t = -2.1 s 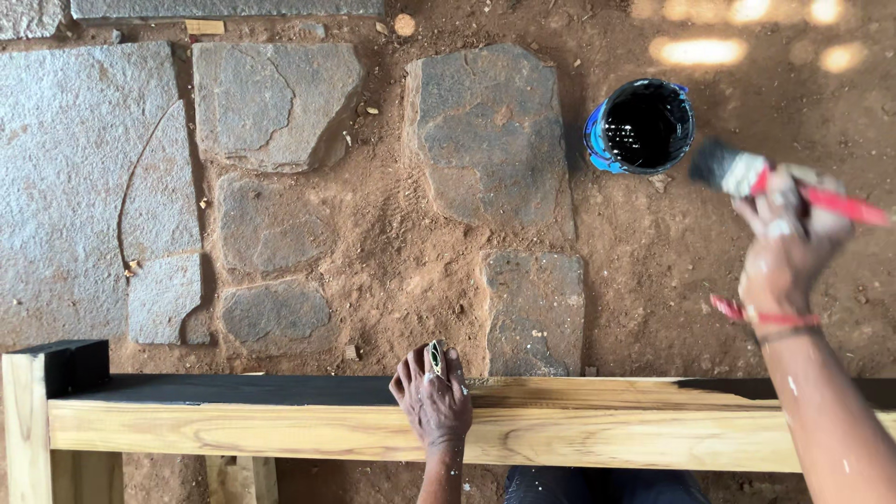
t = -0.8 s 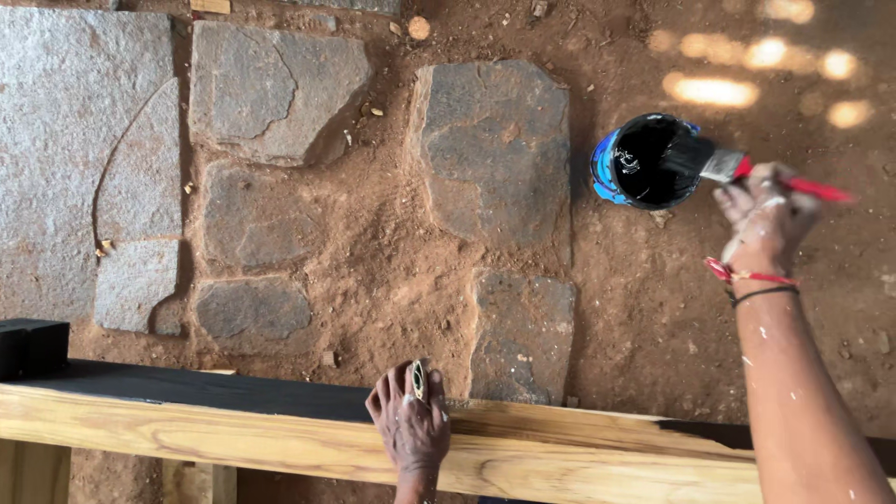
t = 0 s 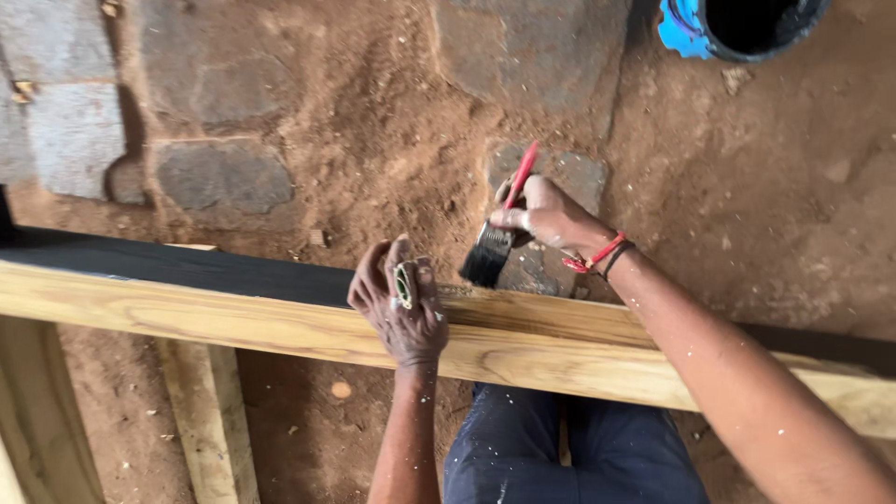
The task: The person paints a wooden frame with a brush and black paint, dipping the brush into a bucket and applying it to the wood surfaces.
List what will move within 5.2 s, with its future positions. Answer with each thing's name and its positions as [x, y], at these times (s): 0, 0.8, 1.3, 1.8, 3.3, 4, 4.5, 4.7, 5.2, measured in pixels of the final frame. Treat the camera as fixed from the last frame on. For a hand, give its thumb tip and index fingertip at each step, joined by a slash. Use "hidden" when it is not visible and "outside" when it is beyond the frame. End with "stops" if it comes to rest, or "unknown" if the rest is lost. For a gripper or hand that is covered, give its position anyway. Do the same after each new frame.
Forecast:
red-handled paintbrush: [505, 217] [530, 245] [385, 219] [433, 241] [427, 234] [472, 232] [610, 260] [513, 243] [679, 286]
folded sandpaper: [406, 284] [405, 286] [379, 299] [355, 304] [298, 273] [462, 288] [462, 273] [453, 280] [461, 272]
left hand: [426, 262]/[402, 236] [420, 265]/[389, 231] [391, 284]/[384, 267] [361, 275]/[340, 248] [318, 261]/[284, 230] [479, 271]/[450, 232] [480, 256]/[451, 219] [473, 258]/[445, 222] [479, 256]/[454, 219]
right hand: [504, 222]/[516, 216] [518, 249]/[529, 241] [384, 229]/[398, 224] [427, 243]/[436, 227] [421, 242]/[435, 233] [472, 253]/[482, 248] [600, 273]/[608, 269] [517, 259]/[526, 256] [698, 291]/[714, 290]

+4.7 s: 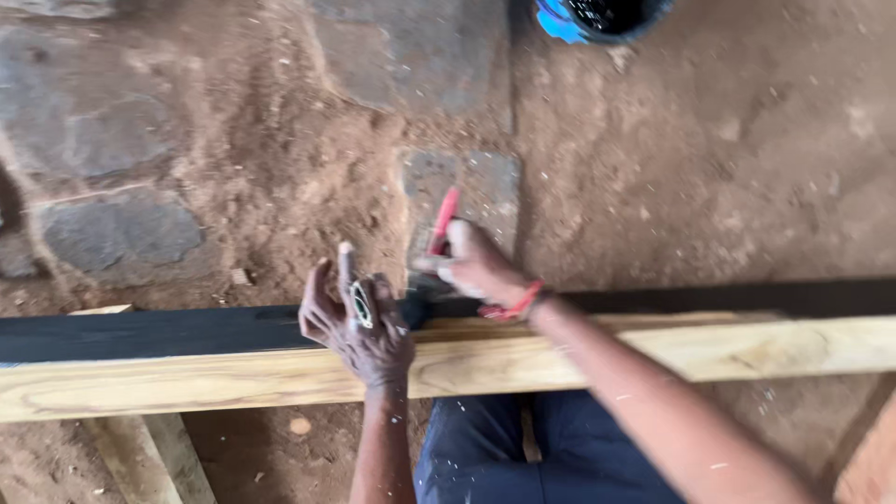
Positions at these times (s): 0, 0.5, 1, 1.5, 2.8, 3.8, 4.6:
red-handled paintbrush: [435, 252] [604, 269] [785, 251] [655, 259] outside outside [611, 258]
folded sandpaper: [364, 304] [372, 294] [370, 297] [375, 295] [379, 298] [380, 292] [207, 338]
left hand: [382, 278]/[347, 245] [389, 275]/[358, 240] [389, 275]/[359, 241] [396, 276]/[366, 241] [397, 282]/[361, 247] [399, 282]/[361, 244] [217, 320]/[184, 281]
right hand: [441, 267]/[451, 263] [622, 271]/[635, 267] [767, 258]/[772, 246] [646, 267]/[648, 260] outside [756, 1]/outside [580, 242]/[580, 223]

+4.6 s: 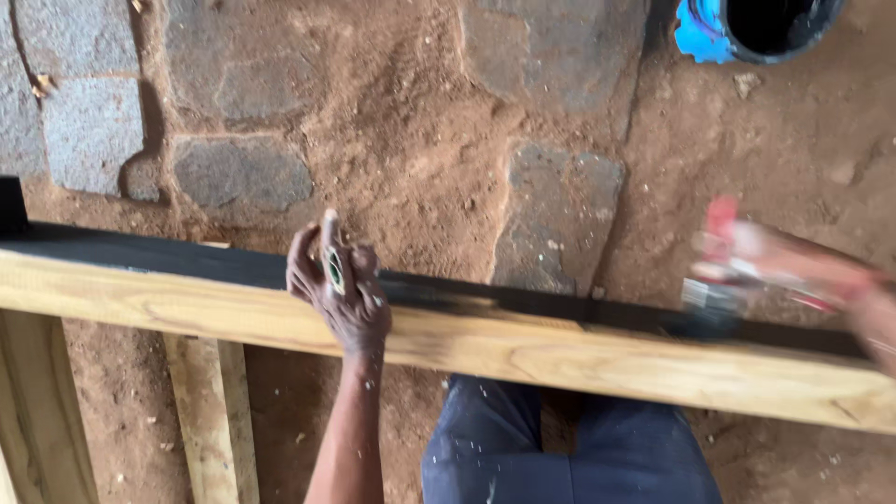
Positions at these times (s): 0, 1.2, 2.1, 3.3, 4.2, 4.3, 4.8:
red-handled paintbrush: [715, 266] [416, 234] [577, 258] [693, 280] [858, 308] outside [832, 282]
folded sandpaper: [340, 270] [308, 281] [335, 281] [561, 301] [566, 296] [569, 295] [571, 291]
left hand: [356, 254]/[327, 215] [302, 274]/[299, 239] [339, 269]/[333, 238] [579, 285]/[555, 245] [584, 277]/[559, 242] [586, 277]/[559, 240] [583, 279]/[561, 234]
right hand: [688, 245]/[682, 229] [408, 217]/[421, 216] [566, 268]/[570, 253] [691, 281]/[695, 272] [847, 311]/[846, 303] outside [848, 296]/[839, 284]

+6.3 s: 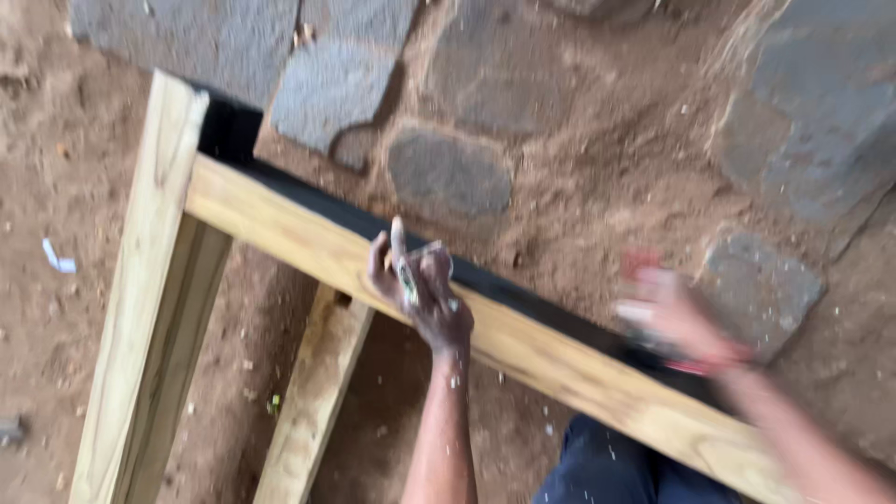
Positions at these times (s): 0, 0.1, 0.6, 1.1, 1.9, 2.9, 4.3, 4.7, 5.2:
red-handled paintbrush: [640, 308] [527, 250] [649, 298] [465, 184] [492, 214] outside [404, 61] [492, 128] [131, 51]
blue paint bucket: hidden hidden hidden hidden hidden outside [250, 9] stops
folded sandpaper: [421, 276] [423, 277] [421, 273] [430, 268] [426, 278] [441, 272] [97, 201] [94, 199] [95, 208]
left hand: [428, 254]/[424, 239] [429, 261]/[437, 250] [426, 261]/[424, 244] [431, 260]/[401, 226] [430, 261]/[421, 240] [440, 249]/[412, 221] [111, 200]/[104, 189] [107, 198]/[96, 188] [107, 199]/[91, 185]
right hand: [623, 301]/[626, 267] [520, 250]/[529, 215] [638, 307]/[657, 300] [468, 186]/[476, 187] [501, 209]/[505, 211] outside [370, 16]/[387, 30] [502, 100]/[505, 111] [138, 59]/[129, 50]

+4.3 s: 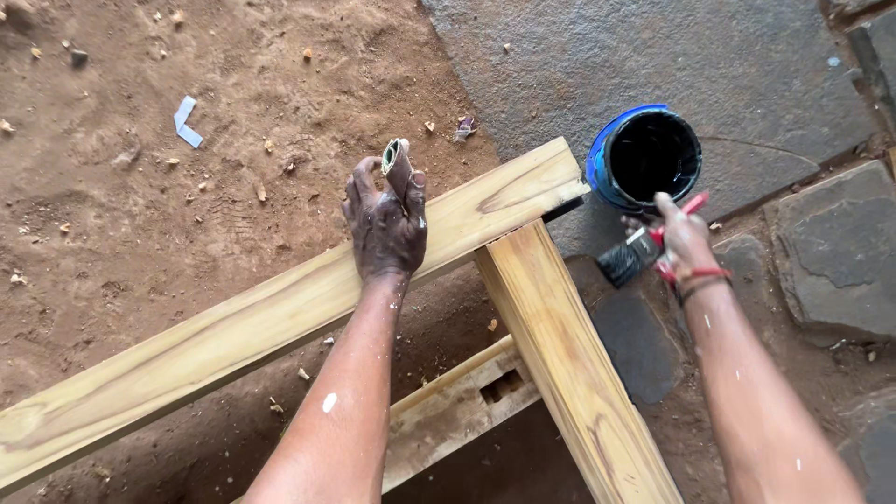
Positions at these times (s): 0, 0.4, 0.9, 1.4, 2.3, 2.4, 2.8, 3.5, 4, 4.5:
red-handled paintbrush: [654, 239] [704, 346] [625, 138] [612, 190] [554, 113] [541, 88] [565, 182] [543, 61] [586, 127] [608, 189]
right hand: [665, 197]/[655, 208] [740, 341]/[723, 343] [621, 145]/[627, 138] [617, 181]/[612, 188] [553, 121]/[551, 118] [541, 93]/[536, 93] [560, 191]/[566, 189] [530, 75]/[547, 69] [571, 124]/[594, 127] [601, 183]/[619, 182]

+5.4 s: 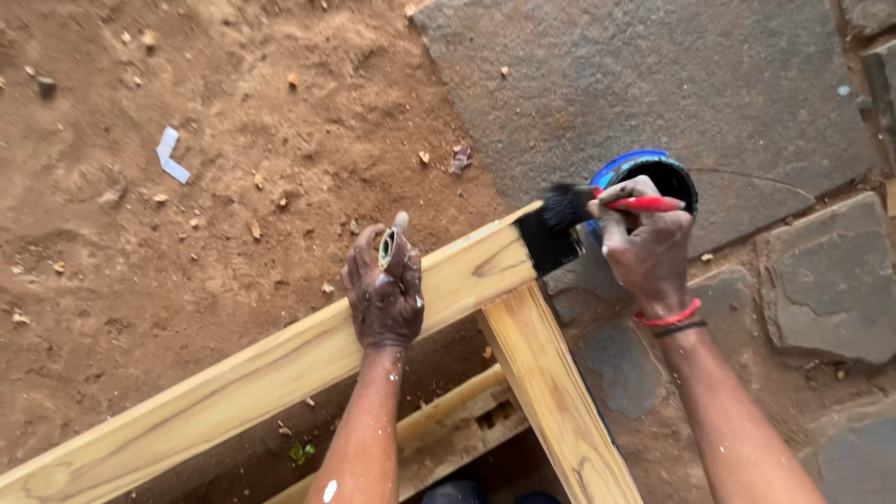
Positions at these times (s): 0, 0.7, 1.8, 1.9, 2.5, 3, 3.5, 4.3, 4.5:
red-handled paintbrush: [602, 204] [627, 230] [622, 284] [637, 277] [678, 299] [451, 192] [425, 196] [423, 196] [420, 202]
folded sandpaper: [392, 252] [389, 248] [396, 250] [396, 252] [387, 262] [386, 255] [391, 237] [218, 304] [236, 297]
wooden frame: [546, 375] [546, 375] [546, 375] [546, 375] [546, 375] [546, 375] [308, 357] [378, 332] [388, 341]
left hand: [416, 252]/[405, 216] [415, 251]/[403, 227] [425, 250]/[402, 222] [426, 254]/[416, 244] [419, 252]/[401, 234] [417, 251]/[397, 231] [408, 252]/[379, 219] [234, 297]/[228, 282] [259, 286]/[253, 285]
right hand: [592, 200]/[601, 199] [617, 235]/[627, 240] [630, 278]/[639, 282] [631, 280]/[639, 284] [651, 294]/[660, 293] [444, 205]/[450, 194] [420, 200]/[417, 193] stops

